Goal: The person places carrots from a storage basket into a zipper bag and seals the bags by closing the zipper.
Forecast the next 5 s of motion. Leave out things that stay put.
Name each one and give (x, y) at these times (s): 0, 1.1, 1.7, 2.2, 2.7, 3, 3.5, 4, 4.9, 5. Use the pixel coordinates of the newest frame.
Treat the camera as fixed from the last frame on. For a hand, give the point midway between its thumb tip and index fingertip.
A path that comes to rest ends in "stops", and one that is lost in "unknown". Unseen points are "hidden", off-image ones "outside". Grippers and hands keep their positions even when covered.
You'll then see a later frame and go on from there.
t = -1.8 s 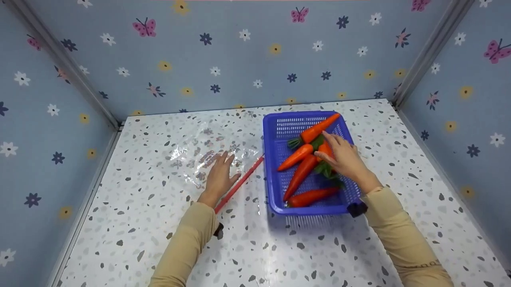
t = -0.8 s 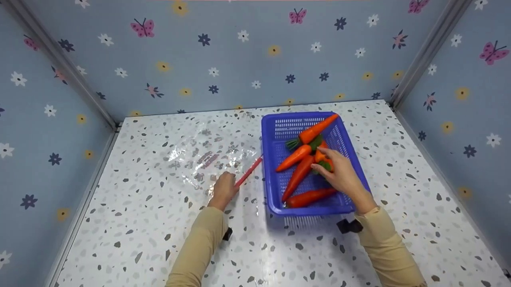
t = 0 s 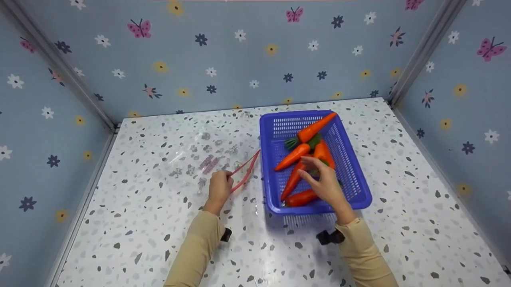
clear zipper bag with red seal: (209, 163) (205, 178) (217, 172) (237, 166) (243, 171) stops
left hand: (226, 172) (224, 175) (235, 169) (246, 168) (239, 161) (232, 157) (236, 159) stops
right hand: (294, 161) (275, 169) (267, 168) (258, 169) (271, 172) (275, 174) (275, 172) (288, 176) (301, 181) (301, 181)

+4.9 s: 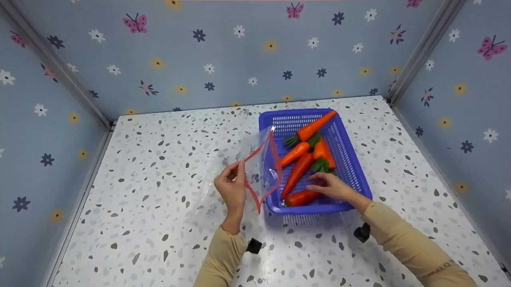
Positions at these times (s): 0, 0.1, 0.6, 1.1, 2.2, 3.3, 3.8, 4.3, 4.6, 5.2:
red chili pepper: (307, 196) (307, 196) (306, 198) (307, 202) (312, 189) (288, 176) (286, 172) (282, 172) (256, 181) (232, 189)
right hand: (301, 180) (301, 180) (302, 184) (302, 195) (311, 185) (287, 175) (279, 173) (275, 169) (277, 157) (292, 126)

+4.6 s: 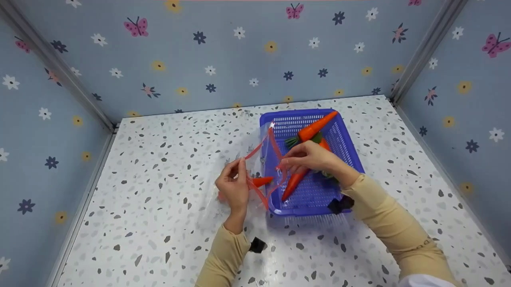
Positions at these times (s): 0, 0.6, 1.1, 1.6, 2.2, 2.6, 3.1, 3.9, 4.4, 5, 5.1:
red chili pepper: (249, 185) (225, 194) stops
right hand: (277, 158) (292, 127) (307, 117) (314, 120) (313, 123) (313, 122) (314, 121) (316, 118) (319, 111) stops

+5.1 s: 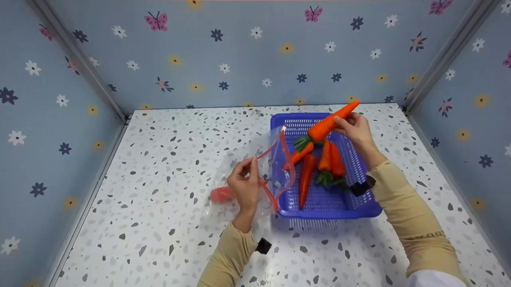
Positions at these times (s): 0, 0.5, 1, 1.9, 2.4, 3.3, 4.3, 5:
large carrot with green stalks: (328, 124) (336, 135) (328, 144) (295, 162) (271, 177) (241, 197) stops
right hand: (332, 112) (340, 121) (332, 131) (300, 147) (295, 151) (303, 134) (308, 141) (308, 148)

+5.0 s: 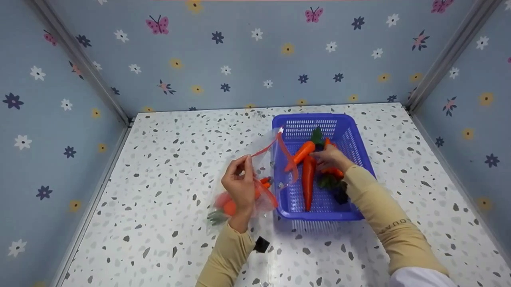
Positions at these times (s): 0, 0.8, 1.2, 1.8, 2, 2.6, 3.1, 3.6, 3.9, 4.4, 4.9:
red chili pepper: (308, 179) (301, 183) (302, 183) (305, 174) (310, 164) (321, 147) (313, 145) (297, 157) (287, 168) (264, 185) (256, 192)
right hand: (310, 149) (296, 160) (298, 159) (306, 149) (312, 144) (328, 125) (321, 122) (304, 134) (295, 144) (284, 158) (290, 148)

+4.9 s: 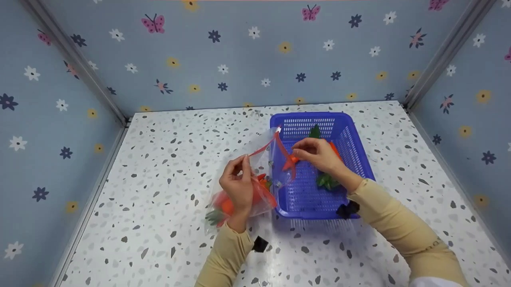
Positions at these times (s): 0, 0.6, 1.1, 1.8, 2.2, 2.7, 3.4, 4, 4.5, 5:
small carrot with green leaves: (296, 156) (296, 156) (296, 156) (299, 154) (300, 152) (300, 152) (301, 154) (302, 146) (311, 142) (314, 146)
right hand: (287, 147) (291, 137) (296, 136) (300, 138) (300, 141) (300, 144) (302, 146) (305, 141) (315, 136) (320, 140)

